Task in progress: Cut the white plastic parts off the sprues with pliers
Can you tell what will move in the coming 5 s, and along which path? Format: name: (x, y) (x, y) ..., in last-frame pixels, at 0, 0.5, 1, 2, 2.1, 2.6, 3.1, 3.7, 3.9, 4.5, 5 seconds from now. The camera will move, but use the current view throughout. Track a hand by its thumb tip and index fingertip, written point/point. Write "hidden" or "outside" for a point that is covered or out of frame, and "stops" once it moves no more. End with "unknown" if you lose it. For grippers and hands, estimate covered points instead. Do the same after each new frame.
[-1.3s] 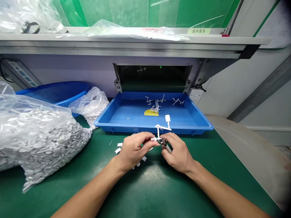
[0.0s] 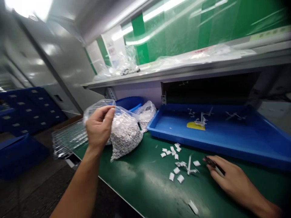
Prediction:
cutting pliers: (215, 167) (212, 158) (215, 165) (206, 164) (207, 164) (207, 165) (219, 162) (216, 152) (211, 150) outside (257, 143)
white plastic sprue: (189, 168) (189, 168) (203, 150) (197, 145) (196, 144) (198, 146) (207, 145) (207, 149) (207, 146) outside hidden
white plastic sprue: (191, 113) (191, 113) (191, 113) (191, 113) (191, 113) (191, 113) (191, 113) (191, 113) (191, 113) (191, 113) (191, 106)
left hand: (114, 109)/(114, 106) (181, 159)/(185, 156) (200, 160)/(200, 157) (195, 160)/(196, 156) (195, 160)/(196, 155) (196, 162)/(197, 157) (199, 164)/(199, 157) (200, 185)/(196, 171) (197, 185)/(195, 182) (184, 109)/(183, 107) (189, 106)/(187, 106)
right hand: (207, 164)/(202, 157) (213, 163)/(205, 158) (212, 169)/(206, 147) (209, 169)/(203, 164) (209, 169)/(203, 163) (208, 168)/(205, 166) (211, 161)/(209, 161) (222, 159)/(218, 153) (218, 155)/(215, 150) outside (254, 143)/(248, 130)

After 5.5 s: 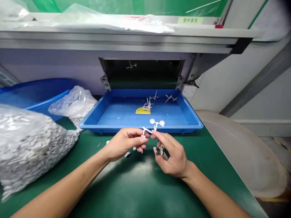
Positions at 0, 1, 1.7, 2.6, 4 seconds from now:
cutting pliers: (160, 151) (154, 150) (152, 150) (160, 136) (154, 148)
white plastic sprue: (152, 129) (146, 134) (143, 135) (149, 155) (149, 133)
left hand: (148, 142)/(150, 139) (141, 151)/(146, 146) (141, 151)/(146, 145) (159, 176)/(155, 174) (140, 146)/(142, 142)
right hand: (158, 153)/(153, 133) (154, 152)/(149, 148) (154, 153)/(151, 155) (160, 140)/(157, 138) (154, 152)/(148, 144)

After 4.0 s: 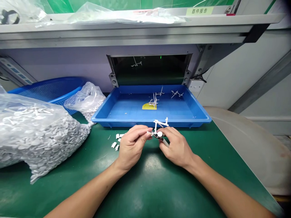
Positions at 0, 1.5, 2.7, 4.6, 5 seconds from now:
cutting pliers: (163, 139) (161, 132) (163, 137) (155, 149) (157, 152)
white plastic sprue: (158, 125) (149, 131) (151, 123) (147, 147) hidden
right hand: (163, 142)/(156, 135) (162, 136)/(159, 134) (164, 140)/(158, 135) (160, 153)/(153, 151) (153, 155)/(155, 149)

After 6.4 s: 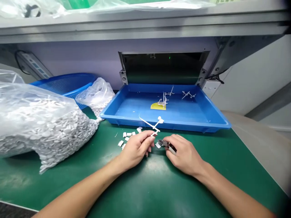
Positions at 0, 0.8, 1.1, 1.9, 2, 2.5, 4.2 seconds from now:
cutting pliers: (168, 145) (168, 148) (166, 149) (173, 138) (173, 137) (174, 143) (173, 145)
white plastic sprue: (154, 126) (162, 132) (158, 131) (151, 134) (153, 131) (165, 141) (165, 165)
left hand: (153, 138)/(157, 137) (155, 146)/(162, 140) (154, 147)/(162, 142) (146, 131)/(146, 130) (147, 130)/(145, 132) (159, 139)/(159, 138) outside
right hand: (169, 150)/(163, 145) (170, 150)/(164, 146) (169, 152)/(167, 154) (174, 142)/(172, 143) (175, 141)/(173, 141) (171, 146)/(166, 143) (170, 146)/(168, 142)

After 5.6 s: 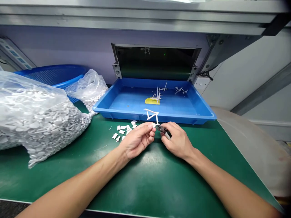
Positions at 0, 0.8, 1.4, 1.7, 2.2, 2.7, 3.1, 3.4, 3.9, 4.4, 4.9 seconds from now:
cutting pliers: (164, 131) (166, 130) (173, 122) (177, 122) (162, 143) (178, 142) (173, 137) stops
white plastic sprue: (152, 115) (151, 127) (218, 89) hidden hidden hidden hidden hidden hidden hidden hidden
left hand: (154, 127)/(153, 126) (159, 122)/(158, 123) (251, 81)/(246, 86) (269, 67)/(264, 71) (60, 60)/(65, 62) (114, 128)/(117, 130) (116, 129)/(119, 130) (123, 128)/(126, 125) (125, 136)/(130, 132) (125, 133)/(129, 130) (126, 131)/(129, 130)
right hand: (165, 136)/(160, 130) (162, 132)/(159, 132) (161, 129)/(159, 128) (166, 128)/(163, 128) (160, 143)/(155, 140) (177, 142)/(172, 131) (136, 135)/(130, 133) (124, 127)/(124, 128) (131, 132)/(128, 132) (127, 130)/(126, 130) (126, 131)/(127, 126)

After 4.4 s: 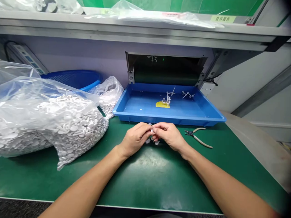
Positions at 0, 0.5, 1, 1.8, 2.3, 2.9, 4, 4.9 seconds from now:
small white plastic part: hidden hidden hidden hidden (161, 134) (154, 130) stops
left hand: (152, 133)/(155, 130) (152, 131)/(153, 130) (153, 131)/(154, 134) (147, 122)/(148, 123) (144, 122)/(143, 122) (155, 135)/(158, 138) (155, 133)/(153, 139) (153, 135)/(153, 140)
right hand: (153, 130)/(150, 130) (154, 131)/(151, 127) (154, 133)/(149, 128) (153, 131)/(149, 128) (163, 133)/(162, 133) (153, 130)/(155, 130) (155, 131)/(155, 131) (156, 133)/(155, 134)

